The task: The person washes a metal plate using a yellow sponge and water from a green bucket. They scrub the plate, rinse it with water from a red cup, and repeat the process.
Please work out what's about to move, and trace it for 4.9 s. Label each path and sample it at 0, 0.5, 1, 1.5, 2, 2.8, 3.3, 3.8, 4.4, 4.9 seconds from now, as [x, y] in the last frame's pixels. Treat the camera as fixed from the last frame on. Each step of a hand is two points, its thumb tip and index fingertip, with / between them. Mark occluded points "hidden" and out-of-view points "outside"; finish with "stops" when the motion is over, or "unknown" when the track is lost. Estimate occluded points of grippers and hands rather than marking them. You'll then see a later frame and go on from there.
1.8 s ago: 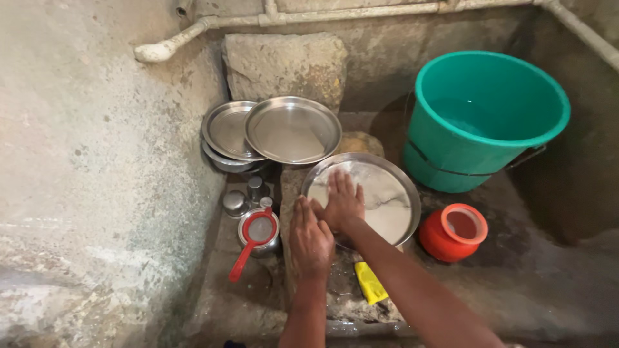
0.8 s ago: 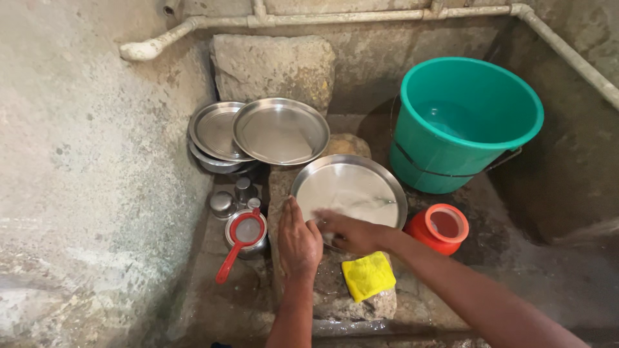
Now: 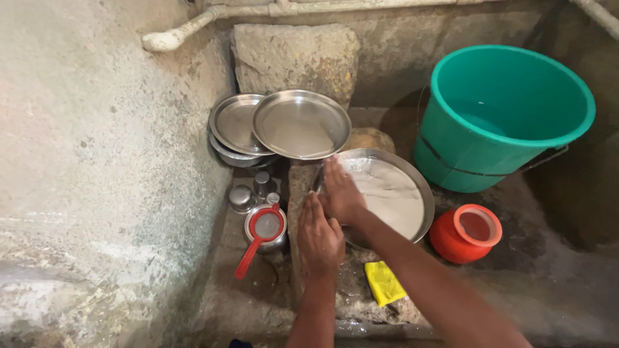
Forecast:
deep round steel plate: [375, 197] [372, 198] [373, 197] [375, 199] [377, 204] [379, 197] [385, 144] [337, 226] [344, 229] [341, 232]
red plastic pot-shaped cup: [466, 234] [466, 234] [466, 234] [466, 234] [466, 234] [466, 234] [466, 234] [466, 234] [463, 241] [453, 300]
left hand: [332, 220]/[312, 193] [326, 213]/[310, 190] [329, 217]/[310, 192] [328, 219]/[310, 194] [333, 216]/[315, 191] [333, 206]/[314, 190] [306, 192]/[318, 189] [288, 211]/[290, 208] [303, 211]/[279, 216] [374, 248]/[373, 215]
right hand: [321, 194]/[332, 159] [324, 216]/[315, 188] [323, 210]/[315, 177] [337, 194]/[345, 164] [383, 237]/[397, 222] [395, 228]/[391, 220] [467, 142]/[448, 141] [451, 217]/[472, 204] [454, 231]/[475, 225] [420, 283]/[425, 254]

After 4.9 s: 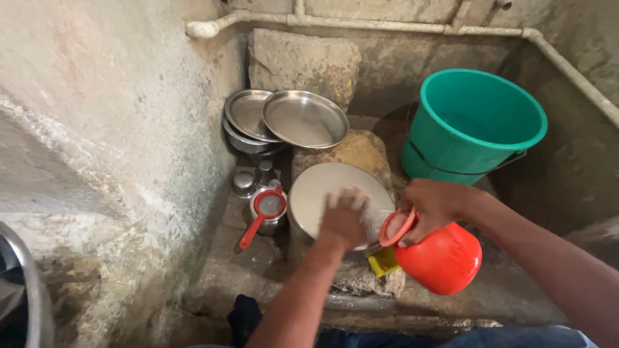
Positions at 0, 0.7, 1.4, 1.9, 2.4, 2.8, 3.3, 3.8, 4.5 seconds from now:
yellow sponge: [383, 262] [383, 262] [383, 262] [383, 262] [383, 262] [383, 262] [404, 202] [338, 188] [329, 184]
red plastic pot-shaped cup: [433, 251] [423, 244] [453, 229] [435, 212] [439, 217] [451, 219] stops
left hand: [366, 228]/[366, 200] [377, 230]/[377, 194] [364, 195]/[350, 171] [378, 194]/[368, 179] [318, 187]/[288, 170] [309, 200]/[285, 189] [307, 222]/[279, 205] [289, 222]/[279, 206] [299, 223]/[281, 206]
right hand: [407, 244]/[411, 224] [396, 234]/[415, 213] [443, 233]/[457, 206] [405, 211]/[423, 185] [436, 215]/[459, 214] [418, 234]/[426, 221] [408, 214]/[404, 194] [322, 211]/[327, 181] [310, 204]/[314, 177]

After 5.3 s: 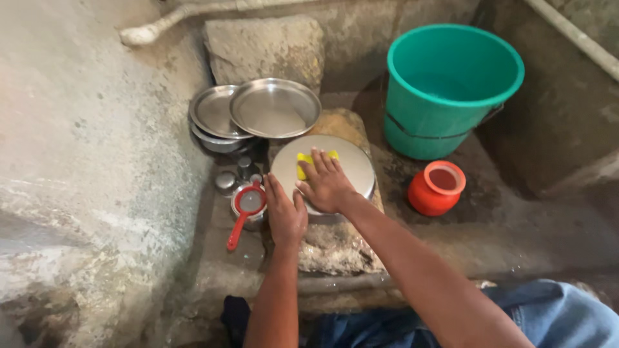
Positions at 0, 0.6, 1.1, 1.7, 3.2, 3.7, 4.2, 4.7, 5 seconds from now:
yellow sponge: [316, 163] [339, 159] [358, 157] [361, 161] [301, 179] [358, 164] [355, 205] [350, 143] [307, 160]
right hand: [299, 187]/[304, 162] [317, 181]/[327, 152] [337, 179]/[349, 148] [359, 177]/[368, 156] [293, 210]/[290, 185] [352, 174]/[362, 155] [334, 213]/[359, 197] [340, 147]/[358, 134] [294, 177]/[296, 157]

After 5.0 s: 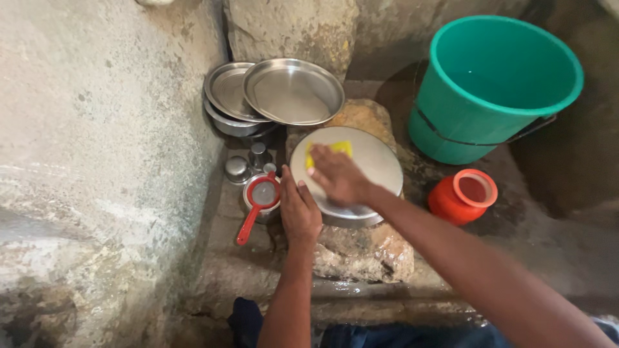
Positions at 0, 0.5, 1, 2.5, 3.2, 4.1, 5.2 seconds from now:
yellow sponge: [328, 154] [338, 148] [343, 210] [338, 132] [371, 189] [378, 159] [388, 191]
left hand: [302, 183]/[285, 167] [290, 184]/[285, 171] [287, 190]/[278, 174] [317, 192]/[278, 161] [303, 187]/[289, 164] stops
right hand: [312, 171]/[314, 149] [316, 168]/[322, 141] [341, 263]/[322, 216] [323, 145]/[325, 125] [362, 226]/[357, 183] [358, 188]/[362, 151] [374, 226]/[376, 183]

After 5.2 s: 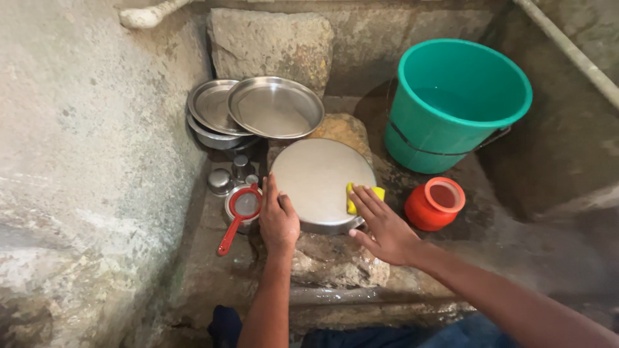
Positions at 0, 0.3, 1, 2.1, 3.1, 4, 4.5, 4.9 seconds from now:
yellow sponge: [364, 197] [363, 184] [351, 167] [344, 208] [361, 172] [410, 242] stops
red plastic pot-shaped cup: [434, 204] [434, 204] [434, 204] [434, 204] [434, 204] [434, 212] [404, 231] [392, 251]
left hand: [281, 195]/[270, 173] [281, 195]/[270, 174] [280, 195]/[268, 174] [281, 194]/[270, 174] [279, 196]/[271, 175] [283, 196]/[270, 176] [343, 231]/[324, 188] [341, 235]/[324, 192]
right hand: [352, 231]/[353, 189] [348, 213]/[356, 176] [338, 190]/[357, 161] [321, 243]/[330, 202] [341, 189]/[353, 161] [439, 211]/[437, 195] [366, 201]/[389, 207] [401, 239]/[398, 216]

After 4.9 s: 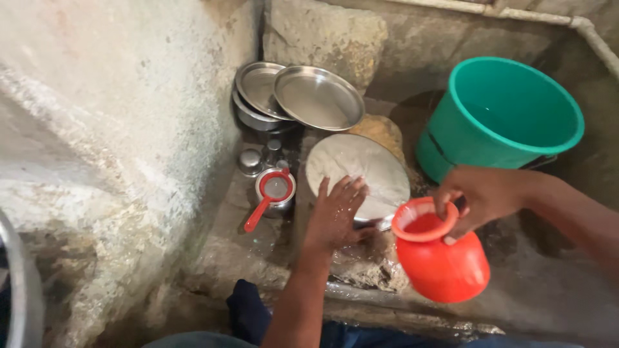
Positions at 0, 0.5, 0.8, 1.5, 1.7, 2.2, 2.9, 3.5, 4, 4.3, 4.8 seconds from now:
deep round steel plate: [357, 180] [357, 180] [357, 180] [375, 175] [405, 159] [366, 185] [373, 190] [370, 186] stops
red plastic pot-shaped cup: [440, 251] [436, 249] [458, 238] [466, 223] [459, 227] [507, 217] [490, 214] [476, 224] stops
left hand: [375, 233]/[365, 188] [375, 228]/[366, 196] [369, 205]/[358, 179] [365, 163]/[347, 168] [419, 157]/[401, 142] [370, 232]/[379, 225] [385, 246]/[377, 217] [331, 197]/[316, 174] stops
right hand: [447, 243]/[442, 221] [415, 220]/[428, 213] [475, 238]/[470, 216] [467, 222]/[482, 213] [454, 223]/[474, 215] [478, 224]/[472, 208] [456, 206]/[456, 191] [385, 195]/[395, 168] [324, 200]/[319, 173] [331, 199]/[325, 164] [342, 189]/[338, 163]

